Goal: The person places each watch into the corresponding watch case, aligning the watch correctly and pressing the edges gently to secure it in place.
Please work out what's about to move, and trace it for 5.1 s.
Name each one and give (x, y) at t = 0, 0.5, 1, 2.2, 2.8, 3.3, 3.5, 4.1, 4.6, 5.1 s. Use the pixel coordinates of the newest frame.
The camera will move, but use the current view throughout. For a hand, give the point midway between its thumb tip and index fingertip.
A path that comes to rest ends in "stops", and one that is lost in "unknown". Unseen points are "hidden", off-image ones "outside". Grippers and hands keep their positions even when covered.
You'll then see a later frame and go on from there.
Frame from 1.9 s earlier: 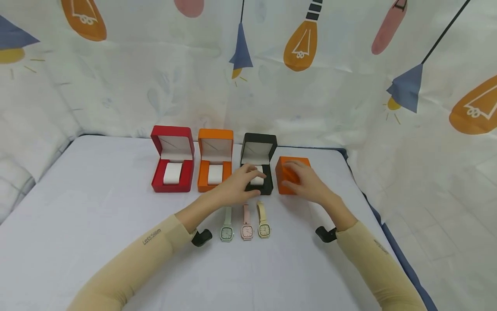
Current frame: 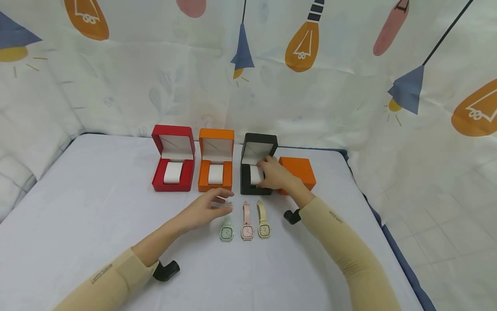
white watch cushion: (256, 175) (256, 176) (257, 176) (257, 168) (256, 168) (254, 170) (254, 171) (255, 172) (253, 176) (249, 182)
mint green watch: (227, 232) (227, 232) (227, 232) (227, 232) (227, 233) (228, 233) (228, 230) (227, 211) (228, 205) (229, 200)
left hand: (223, 204) (219, 206) (218, 209) (219, 222) (220, 224) (221, 226) (221, 224) (217, 205) (217, 199) (218, 195)

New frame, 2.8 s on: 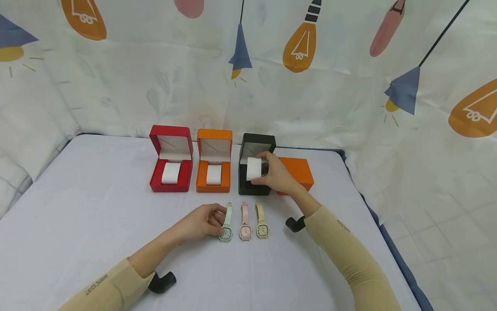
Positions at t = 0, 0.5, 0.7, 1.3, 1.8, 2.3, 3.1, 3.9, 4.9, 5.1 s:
white watch cushion: (254, 168) (252, 170) (252, 172) (253, 173) (251, 176) (247, 183) (244, 189) (245, 193) (242, 187) (242, 185)
mint green watch: (225, 233) (226, 233) (226, 230) (225, 211) (225, 205) (227, 201) (230, 198) (230, 197) (233, 190) (234, 187)
left hand: (218, 225) (219, 226) (219, 224) (215, 205) (215, 199) (216, 195) (219, 190) (222, 189) stops
right hand: (246, 170) (244, 170) (244, 171) (245, 172) (244, 176) (240, 183) (238, 190) (238, 194) (236, 187) (237, 185)

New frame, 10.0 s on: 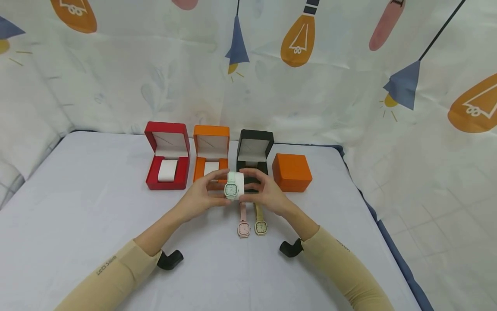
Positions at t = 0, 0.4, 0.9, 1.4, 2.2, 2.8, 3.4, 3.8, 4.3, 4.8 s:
white watch cushion: (236, 185) (237, 185) (235, 185) (234, 184) (236, 185) (237, 184) (246, 180) (251, 174) stops
mint green watch: (231, 190) (232, 190) (234, 190) (234, 187) (237, 186) (239, 185) (247, 178) (251, 173) (253, 169) (253, 169)
right hand: (232, 186) (232, 186) (230, 186) (230, 187) (230, 188) (232, 187) (241, 181) (246, 175) (248, 170) (248, 171)

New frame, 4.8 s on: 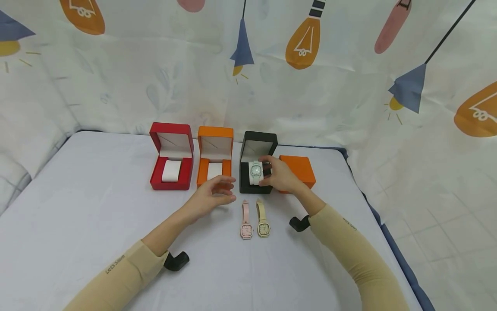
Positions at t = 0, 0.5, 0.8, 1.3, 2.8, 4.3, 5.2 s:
left hand: (226, 190) (227, 192) (229, 192) (233, 183) (240, 143) (247, 148) (248, 157)
right hand: (251, 172) (251, 175) (251, 175) (259, 161) (261, 133) (262, 151) (257, 157)

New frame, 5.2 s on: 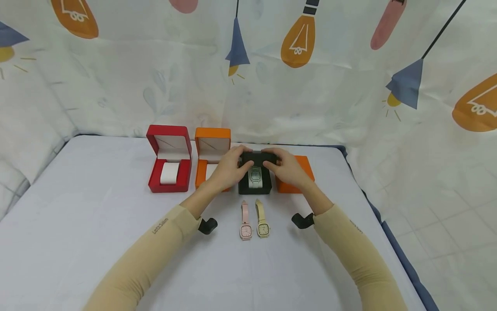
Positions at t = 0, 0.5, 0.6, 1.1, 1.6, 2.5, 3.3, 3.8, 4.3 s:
left hand: (245, 158) (246, 162) (246, 162) (247, 164) (247, 168) (245, 174) (243, 175) (233, 175) (215, 171)
right hand: (255, 157) (254, 162) (254, 162) (253, 165) (253, 169) (252, 177) (253, 180) (256, 187) (261, 195)

